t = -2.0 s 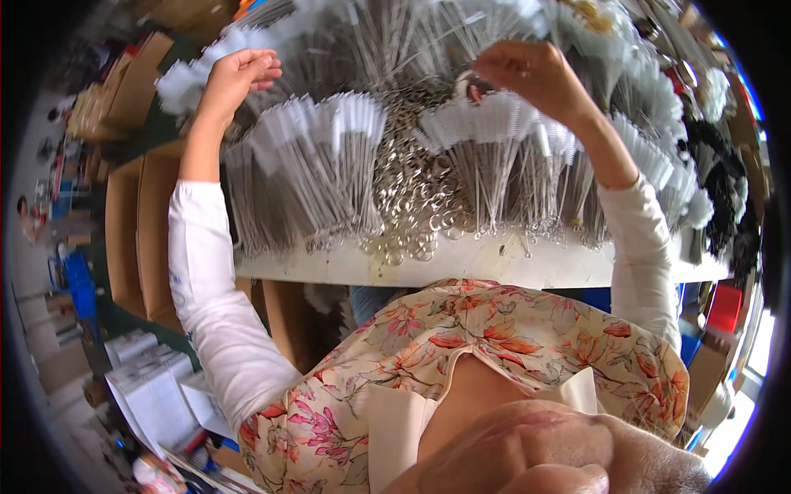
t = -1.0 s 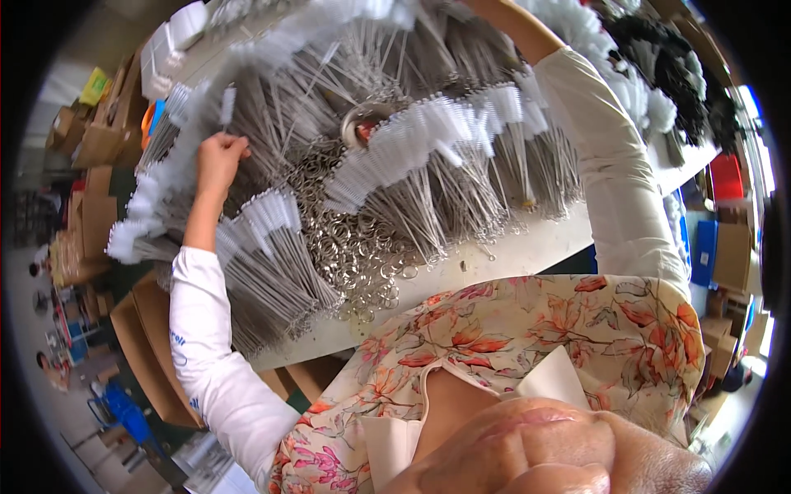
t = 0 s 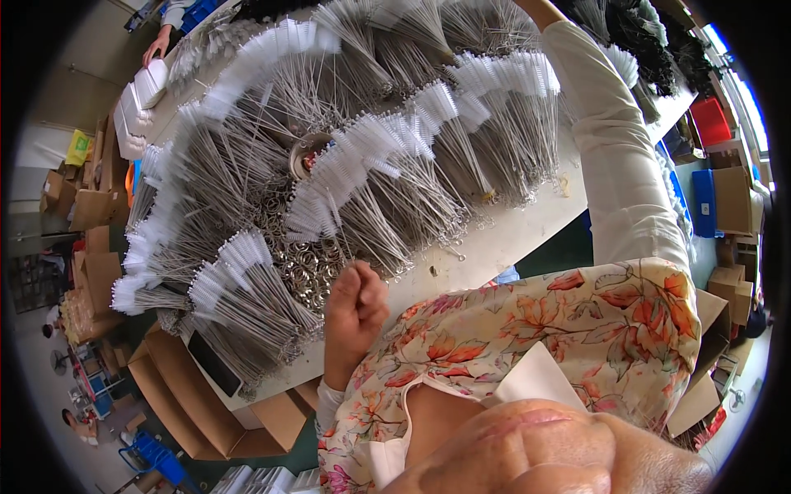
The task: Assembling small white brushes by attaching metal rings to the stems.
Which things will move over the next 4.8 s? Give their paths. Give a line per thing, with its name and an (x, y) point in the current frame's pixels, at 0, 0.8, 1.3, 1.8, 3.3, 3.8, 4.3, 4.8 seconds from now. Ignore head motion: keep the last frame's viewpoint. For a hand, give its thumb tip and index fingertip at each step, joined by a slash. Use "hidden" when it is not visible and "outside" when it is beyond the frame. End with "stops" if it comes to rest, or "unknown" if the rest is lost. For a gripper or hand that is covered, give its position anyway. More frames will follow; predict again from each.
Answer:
bunch of white wire brushes: (184, 220) (344, 166) (426, 289) (429, 309) (366, 336) (350, 329) (360, 339) (420, 295)
left hand: (323, 274)/(351, 274) (347, 204)/(336, 176) (419, 275)/(414, 265) (426, 315)/(418, 305) (346, 335)/(330, 322) (335, 327)/(322, 314) (340, 331)/(329, 319) (323, 319)/(315, 303)
right hand: outside (328, 190)/(311, 184) (415, 215)/(400, 226) (433, 301)/(434, 299) (368, 334)/(359, 330) (348, 318)/(348, 319) (348, 322)/(347, 321) (369, 308)/(363, 305)

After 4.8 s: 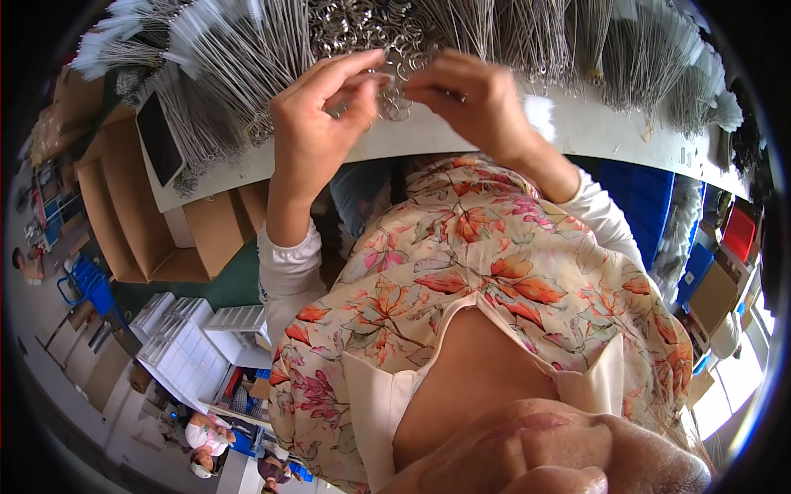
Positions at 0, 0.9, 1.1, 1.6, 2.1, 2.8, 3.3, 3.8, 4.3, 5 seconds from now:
metal split ring: (391, 84) (396, 112) (397, 118) (397, 118) hidden hidden hidden hidden hidden hidden
bunch of white wire brushes: hidden (125, 94) (163, 88) (143, 103) (168, 82) hidden hidden hidden (126, 118) (144, 110)
left hand: (358, 74)/(362, 44) (142, 85)/(147, 78) (173, 91)/(173, 96) (157, 105)/(172, 102) (140, 81)/(160, 56) (271, 126)/(256, 118) (253, 136)/(249, 136) (210, 157)/(213, 153) (158, 126)/(160, 125) (177, 112)/(171, 116)
right hand: (422, 98)/(415, 90) outside outside outside (327, 88)/(299, 66) (268, 77)/(279, 82) (264, 73)/(280, 80) (258, 81)/(274, 87) (254, 68)/(255, 65) outside

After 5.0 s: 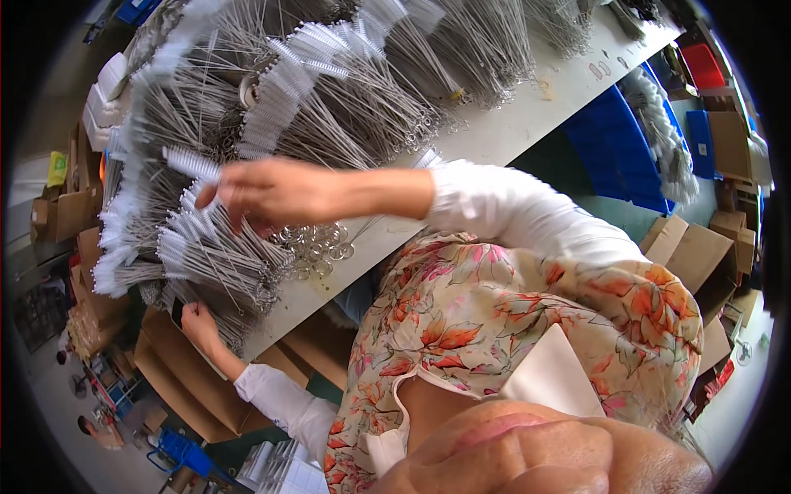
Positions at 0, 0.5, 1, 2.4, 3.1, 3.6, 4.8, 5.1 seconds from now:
bunch of white wire brushes: (408, 179) (408, 179) (408, 179) hidden hidden (407, 177) (325, 227) (312, 213)
metal split ring: hidden hidden hidden hidden hidden (342, 246) (260, 244) (237, 243)
bunch of white wire brushes: (173, 308) (178, 301) (149, 316) (382, 240) (392, 252) (481, 167) (362, 233) (316, 206)
left hand: (199, 300)/(196, 305) (195, 295)/(193, 300) (164, 314)/(164, 309) (371, 180)/(360, 166) (395, 261)/(376, 252) (340, 246)/(334, 253) (271, 244)/(247, 220) (252, 241)/(217, 226)
right hand: (221, 199)/(209, 203) (465, 6)/(468, 8) outside (338, 110)/(317, 133) (390, 253)/(401, 257) (428, 194)/(420, 194) (313, 249)/(317, 247) (263, 197)/(264, 214)

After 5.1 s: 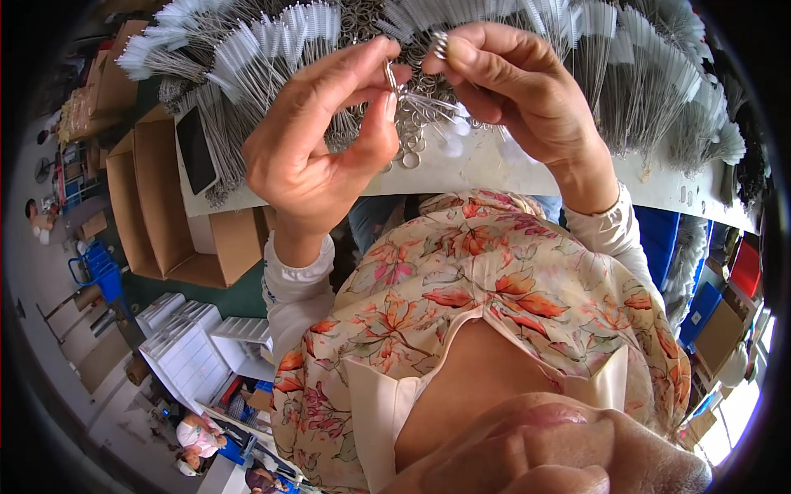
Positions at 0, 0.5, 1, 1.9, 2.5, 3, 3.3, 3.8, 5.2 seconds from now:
bunch of white wire brushes: (435, 111) (432, 104) (459, 104) (477, 92) (503, 118) (507, 115) (505, 57) (392, 82) (423, 90)
metal split ring: (391, 77) (390, 45) (420, 61) hidden hidden hidden (494, 13) (381, 65) (354, 51)
bunch of white wire brushes: (488, 111) (459, 93) (476, 106) (546, 136) (638, 192) (634, 196) (517, 98) (422, 122) (384, 60)
left hand: (380, 90)/(370, 45) (373, 58)/(376, 9) (397, 67)/(410, 21) (450, 56)/(453, 13) (562, 65)/(566, 52) (566, 55)/(560, 47) (501, 14)/(479, 14) (362, 81)/(369, 36) (332, 61)/(334, 4)
right hand: (445, 60)/(421, 75) (413, 41)/(399, 53) (446, 66)/(431, 69) (520, 135)/(517, 128) (563, 203)/(561, 202) (574, 187)/(572, 184) (531, 105)/(513, 92) (431, 121)/(428, 133) (386, 51)/(362, 45)

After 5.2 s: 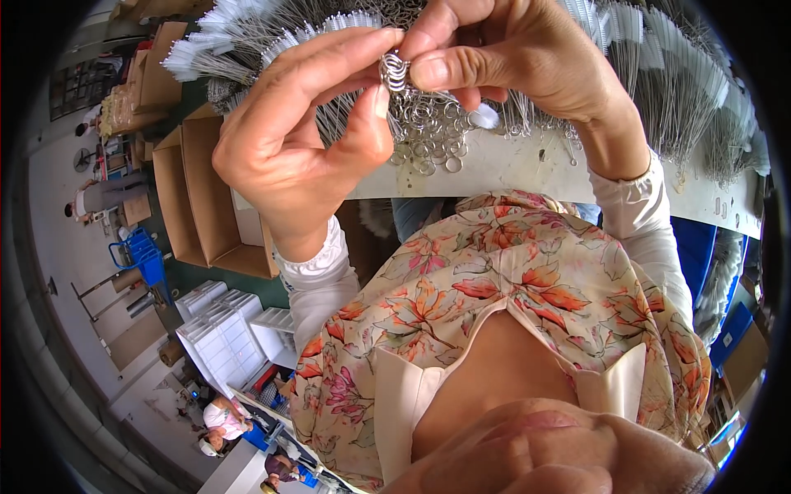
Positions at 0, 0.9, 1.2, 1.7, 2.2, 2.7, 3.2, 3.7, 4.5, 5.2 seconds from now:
bunch of white wire brushes: (451, 105) (428, 108) (452, 108) (433, 104) (469, 133) (374, 241) (348, 272) (392, 293) hidden hidden
metal split ring: (387, 70) (382, 62) (397, 57) (398, 53) (387, 52) (329, 183) (317, 220) hidden hidden hidden
bunch of white wire brushes: (414, 79) (428, 108) (452, 108) (433, 104) (469, 133) (374, 241) (348, 272) (392, 293) hidden hidden
left hand: (368, 79)/(365, 28) (362, 73)/(358, 23) (368, 54)/(367, 21) (383, 54)/(396, 38) (376, 49)/(396, 37) (396, 98)/(398, 78) (318, 224)/(321, 217) (406, 241)/(408, 243) (317, 232)/(318, 227) (256, 14)/(247, 23)
right hand: (415, 72)/(395, 64) (421, 73)/(406, 68) (433, 67)/(417, 62) (432, 57)/(420, 59) (429, 95)/(425, 86) (431, 75)/(425, 82) (430, 162)/(406, 159) (448, 125)/(437, 124) (454, 148)/(441, 144) outside

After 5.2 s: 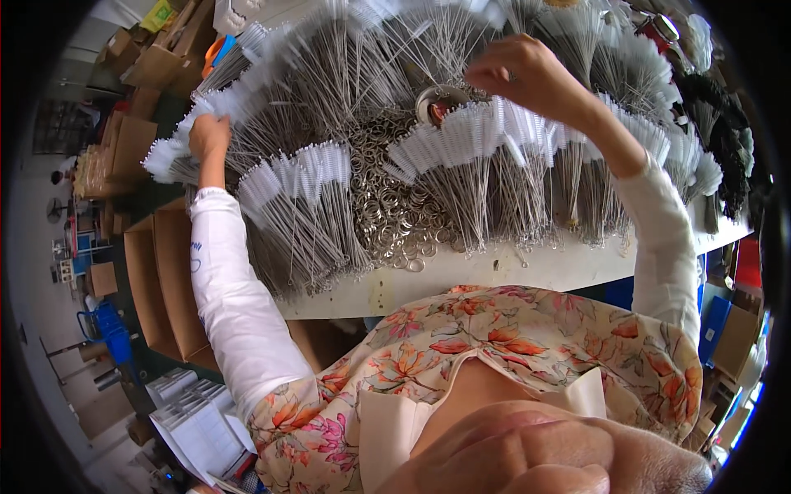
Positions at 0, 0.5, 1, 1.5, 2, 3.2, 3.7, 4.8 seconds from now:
bunch of white wire brushes: hidden (252, 36) (294, 53) (213, 74) (198, 205) (431, 309) (638, 252) (448, 295)
left hand: (228, 119)/(219, 127) (254, 37)/(260, 44) (310, 59)/(306, 67) (226, 102)/(236, 94) (212, 226)/(234, 210) (476, 233)/(466, 230) (488, 284)/(492, 267) (431, 288)/(442, 296)
right hand: (473, 77)/(473, 76) (399, 33)/(409, 29) outside (500, 24)/(507, 21) (628, 0)/(621, 3) (529, 214)/(508, 181) (568, 269)/(572, 270) (452, 296)/(448, 288)

